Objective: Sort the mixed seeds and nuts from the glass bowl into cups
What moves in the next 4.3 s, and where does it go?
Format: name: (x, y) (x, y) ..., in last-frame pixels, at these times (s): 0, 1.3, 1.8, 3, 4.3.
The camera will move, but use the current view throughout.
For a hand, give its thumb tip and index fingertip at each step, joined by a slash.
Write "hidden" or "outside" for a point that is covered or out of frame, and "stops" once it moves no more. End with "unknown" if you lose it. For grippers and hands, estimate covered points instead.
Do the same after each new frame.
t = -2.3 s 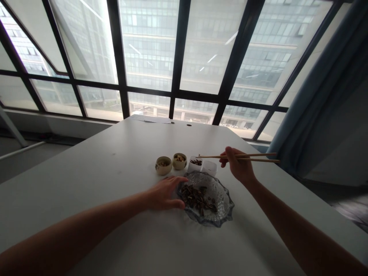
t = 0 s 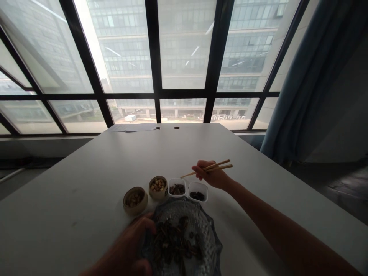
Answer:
pair of wooden chopsticks: (207, 169) (231, 154) (229, 156) (218, 237) (222, 195)
scalloped glass bowl: (180, 242) (171, 253) (171, 253) (185, 270) (181, 259)
left hand: outside/(152, 237) (190, 190)/(194, 187) (195, 182)/(194, 181) (156, 239)/(161, 225) (147, 238)/(157, 220)
right hand: (192, 167)/(198, 175) (216, 149)/(221, 163) (215, 151)/(221, 164) (182, 246)/(200, 260) (211, 181)/(208, 189)

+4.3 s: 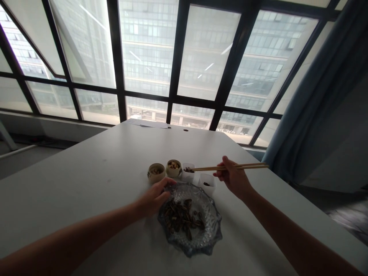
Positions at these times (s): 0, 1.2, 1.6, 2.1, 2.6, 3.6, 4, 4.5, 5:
pair of wooden chopsticks: (229, 168) (226, 179) (237, 168) (231, 182) (228, 183) (223, 181) (228, 173) (246, 165) (246, 165)
right hand: (223, 156)/(218, 166) (209, 172)/(210, 186) (224, 157)/(218, 166) (211, 178)/(214, 192) (207, 182)/(213, 195) (205, 179)/(208, 191) (219, 162)/(217, 176) (229, 156)/(229, 170) (226, 157)/(228, 172)

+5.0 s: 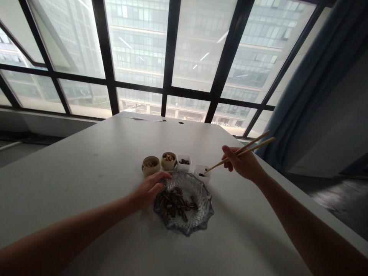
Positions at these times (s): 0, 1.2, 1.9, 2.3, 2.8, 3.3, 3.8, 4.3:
pair of wooden chopsticks: (240, 154) (245, 152) (222, 172) (227, 160) (249, 149) (243, 155) (217, 177) (219, 162)
right hand: (221, 146)/(223, 162) (236, 139)/(227, 159) (203, 170)/(209, 185) (219, 148)/(217, 164) (235, 139)/(231, 156) (229, 144)/(223, 162) (198, 174)/(199, 188) (218, 148)/(213, 163)

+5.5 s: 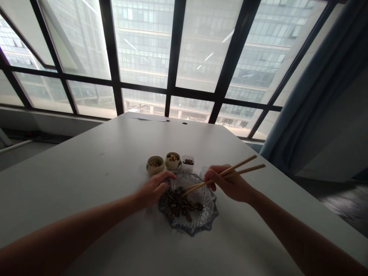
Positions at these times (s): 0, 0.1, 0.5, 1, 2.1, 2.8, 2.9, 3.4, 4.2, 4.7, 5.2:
pair of wooden chopsticks: (223, 175) (220, 180) (224, 186) (223, 177) (218, 174) (219, 167) (220, 166) (236, 163) (221, 172) (232, 163) (222, 176)
right hand: (208, 170)/(207, 184) (202, 177)/(205, 190) (209, 175)/(213, 196) (206, 168)/(205, 184) (205, 164)/(203, 178) (214, 154)/(210, 168) (216, 152)/(212, 166) (222, 153)/(215, 163) (208, 165)/(206, 177) (218, 155)/(214, 164) (207, 174)/(211, 188)

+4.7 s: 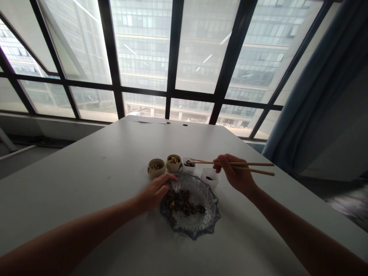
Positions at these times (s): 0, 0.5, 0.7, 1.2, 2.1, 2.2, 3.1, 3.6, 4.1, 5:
pair of wooden chopsticks: (233, 165) (223, 178) (225, 177) (221, 180) (254, 177) (258, 179) (265, 190) (262, 191) (260, 194) (250, 218)
left hand: (168, 186)/(177, 183) (169, 186)/(176, 182) (169, 186)/(176, 182) (168, 186)/(177, 183) (169, 189)/(175, 183) (169, 190)/(174, 182) (172, 209)/(168, 192) (173, 227)/(166, 198) (172, 237)/(163, 205) (173, 240)/(162, 206)
right hand: (218, 157)/(214, 166) (207, 176)/(212, 190) (208, 175)/(211, 189) (204, 178)/(209, 191) (249, 163)/(236, 173) (256, 165)/(240, 174) (256, 178)/(243, 185) (247, 181)/(241, 190) (252, 181)/(245, 190) (229, 213)/(232, 223)

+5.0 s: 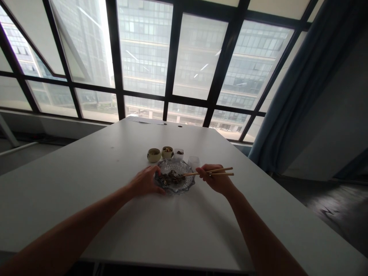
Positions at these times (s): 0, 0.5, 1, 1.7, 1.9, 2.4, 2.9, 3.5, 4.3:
pair of wooden chopsticks: (208, 172) (212, 167) (216, 159) (197, 155) (198, 156) (211, 155) (214, 158) (220, 163) (216, 165)
translucent square plastic cup: (194, 162) (194, 162) (194, 162) (193, 162) (194, 162) (208, 162) (204, 159) (197, 155) (197, 155)
right hand: (196, 169)/(200, 178) (205, 159)/(203, 168) (211, 150)/(206, 158) (189, 154)/(192, 156) (188, 160)/(193, 158) (204, 155)/(205, 152) unknown

